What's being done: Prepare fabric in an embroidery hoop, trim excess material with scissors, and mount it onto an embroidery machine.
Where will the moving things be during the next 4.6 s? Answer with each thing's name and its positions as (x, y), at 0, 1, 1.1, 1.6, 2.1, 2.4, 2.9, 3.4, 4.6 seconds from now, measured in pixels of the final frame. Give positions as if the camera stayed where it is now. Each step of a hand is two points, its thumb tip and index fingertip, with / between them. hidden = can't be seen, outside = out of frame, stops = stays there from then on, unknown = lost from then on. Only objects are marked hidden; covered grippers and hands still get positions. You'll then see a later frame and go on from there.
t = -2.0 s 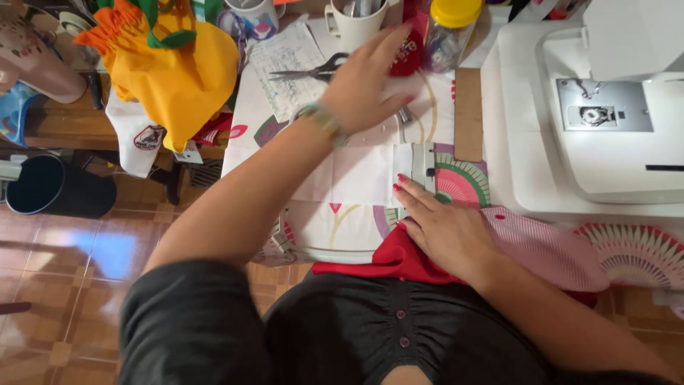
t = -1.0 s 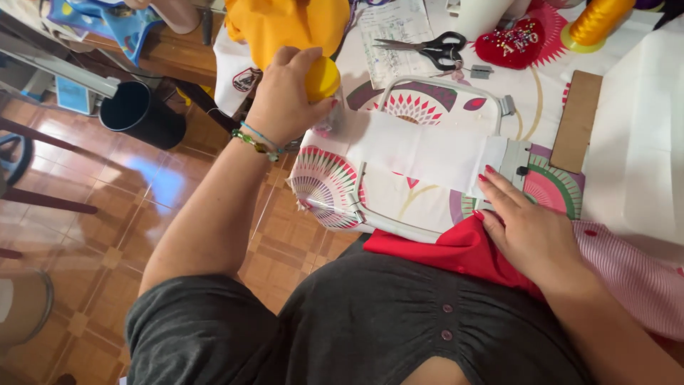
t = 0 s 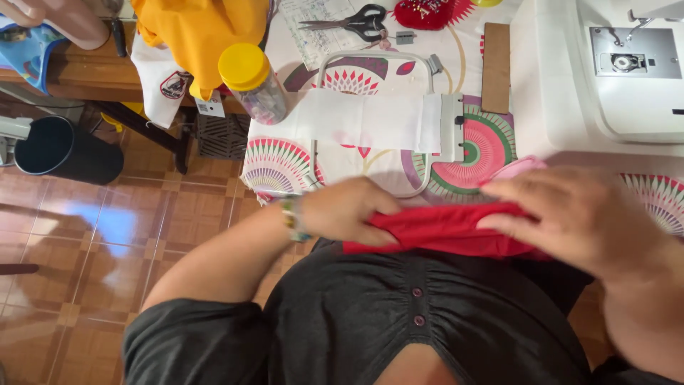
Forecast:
red fabric with pink striped panel: (444, 230) (382, 229) (388, 216) (419, 168) (422, 215) (412, 223) (412, 129) (415, 122) (402, 124)
left hand: (394, 240)/(390, 230) (269, 211)/(272, 207) (271, 199)/(275, 197) (347, 191)/(342, 188) (288, 211)/(293, 203) (256, 205)/(261, 195) (293, 75)/(297, 61) (300, 62)/(309, 54) (345, 79)/(353, 53)
right hand: (486, 226)/(488, 192) (474, 235)/(464, 210) (469, 202)/(459, 177) (434, 83)/(431, 58) (515, 192)/(501, 183) (531, 205)/(513, 184) (478, 72)/(496, 58) (474, 54)/(498, 40) (412, 92)/(420, 52)

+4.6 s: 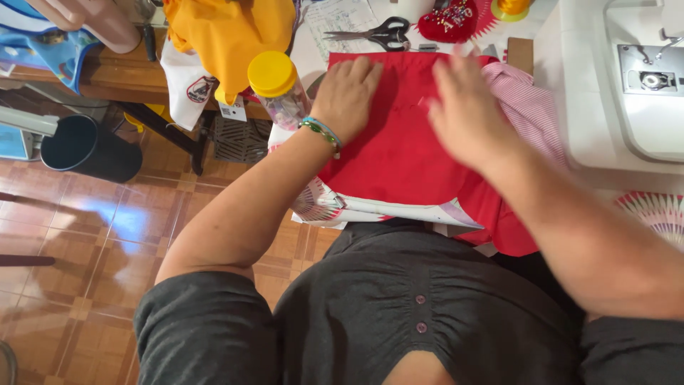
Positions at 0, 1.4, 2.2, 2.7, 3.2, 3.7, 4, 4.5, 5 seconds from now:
red fabric with pink striped panel: (419, 134) (409, 128) (409, 127) (409, 123) (411, 127) (416, 126) stops
left hand: (365, 88)/(374, 63) (379, 149)/(377, 104) (380, 148)/(378, 103) (378, 149)/(376, 103) (377, 152)/(375, 106) (373, 156)/(375, 107) (376, 156)/(376, 107) (376, 154)/(379, 106) (386, 154)/(389, 108)
right hand: (431, 103)/(441, 64) (415, 161)/(427, 113) (413, 109)/(410, 102) (491, 47)/(478, 42) (423, 45)/(408, 28) (409, 186)/(392, 152) (453, 161)/(450, 128) (434, 160)/(434, 127) (437, 159)/(441, 126)

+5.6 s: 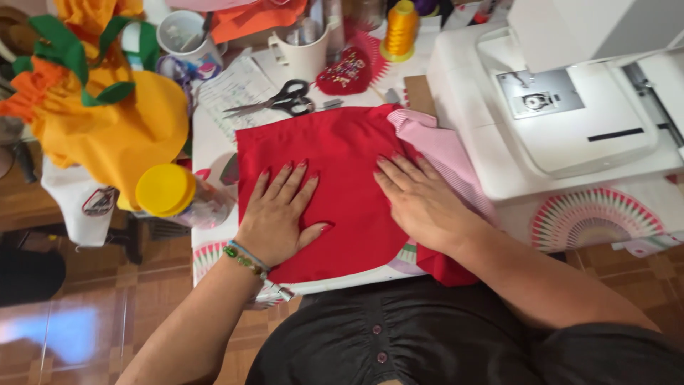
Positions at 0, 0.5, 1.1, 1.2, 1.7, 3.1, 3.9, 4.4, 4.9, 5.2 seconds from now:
white inner embroidery hoop: hidden hidden (572, 158) (569, 171) (341, 202) (317, 193) (318, 195) stops
left hand: (327, 228)/(316, 177) (328, 229)/(318, 177) (318, 218)/(298, 170) (315, 216)/(292, 167) (317, 220)/(294, 168) (321, 220)/(295, 169) (266, 188)/(263, 167) (241, 198)/(255, 167) (259, 190)/(258, 169) (259, 192)/(259, 168)
right hand: (391, 203)/(378, 174) (450, 184)/(437, 162) (583, 239)/(577, 217) (563, 265)/(554, 237) (374, 280)/(349, 274) (365, 214)/(355, 174) stops

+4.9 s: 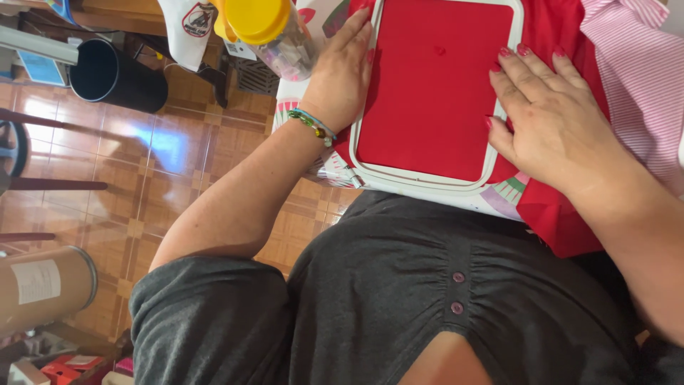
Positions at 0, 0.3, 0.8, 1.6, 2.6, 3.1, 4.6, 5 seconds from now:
left hand: (364, 53)/(372, 24) (363, 55)/(373, 22) (376, 53)/(375, 22) (375, 58)/(380, 25) (368, 101)/(371, 75) (371, 98)/(368, 88) (419, 98)/(432, 33) (420, 120)/(386, 44)
right hand: (489, 120)/(494, 70) (489, 119)/(493, 70) (488, 122)/(493, 68) (498, 75)/(508, 26) (505, 63)/(518, 8) (498, 81)/(513, 33) (514, 122)/(518, 71) (528, 116)/(531, 59)

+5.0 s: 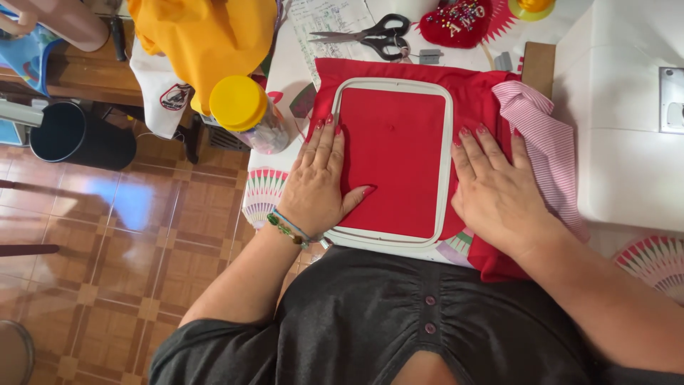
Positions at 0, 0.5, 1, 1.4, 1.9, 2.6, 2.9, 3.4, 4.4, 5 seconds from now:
small gray hoop clip: (430, 57) (430, 57) (376, 88) (330, 114) (316, 145) (322, 136) stops
small gray hoop clip: (502, 62) (502, 62) (502, 62) (502, 62) (502, 62) (502, 62) (502, 54) (500, 40) (461, 172) (462, 170)
left hand: (372, 191)/(340, 130) (351, 182)/(327, 138) (327, 176)/(320, 153) (329, 176)/(317, 155) (328, 174)/(318, 157) (328, 170)/(319, 146) (328, 171)/(319, 149) (344, 173)/(344, 147) (428, 198)/(453, 151) (441, 147)/(463, 158)
right hand: (459, 185)/(455, 141) (460, 144)/(454, 116) (418, 46)/(440, 36) (337, 109)/(324, 100) (313, 143)/(304, 135) (334, 135)/(316, 135) (463, 57)/(447, 52) (504, 50)/(496, 46) (469, 174)/(477, 173) (466, 171)/(476, 173)

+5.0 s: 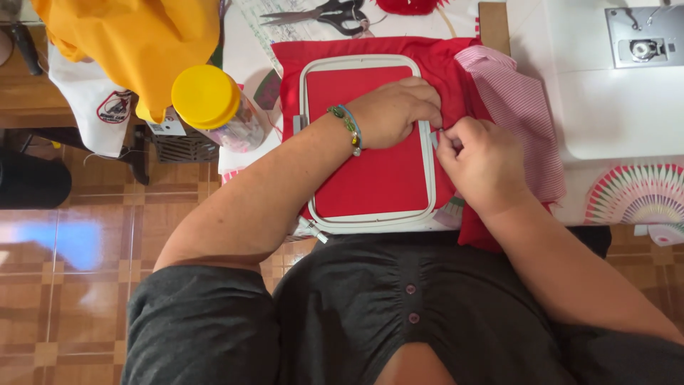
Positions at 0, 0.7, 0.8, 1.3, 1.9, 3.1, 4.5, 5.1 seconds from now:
clear jar with yellow lid: (218, 108) (218, 108) (218, 108) (218, 108) (218, 108) outside outside outside
red fabric with pink striped panel: (390, 155) (390, 155) (390, 155) (390, 155) (390, 155) (426, 145) (372, 129) (365, 141)
white inner embroidery hoop: (368, 140) (368, 140) (368, 139) (366, 134) (361, 144) (361, 144) (355, 139) (351, 146)
left hand: (414, 119)/(437, 126) (410, 120)/(437, 126) (409, 119)/(437, 127) (403, 115)/(444, 115) (218, 195)/(164, 165) (308, 10)/outside (312, 193)/(287, 199) (300, 208)/(286, 204)
right hand: (443, 138)/(453, 138) (433, 147)/(440, 135) (433, 152)/(439, 134) (442, 150)/(438, 128) (584, 221)/(593, 231) (534, 234)/(560, 199) (412, 208)/(390, 191) (429, 238)/(412, 220)

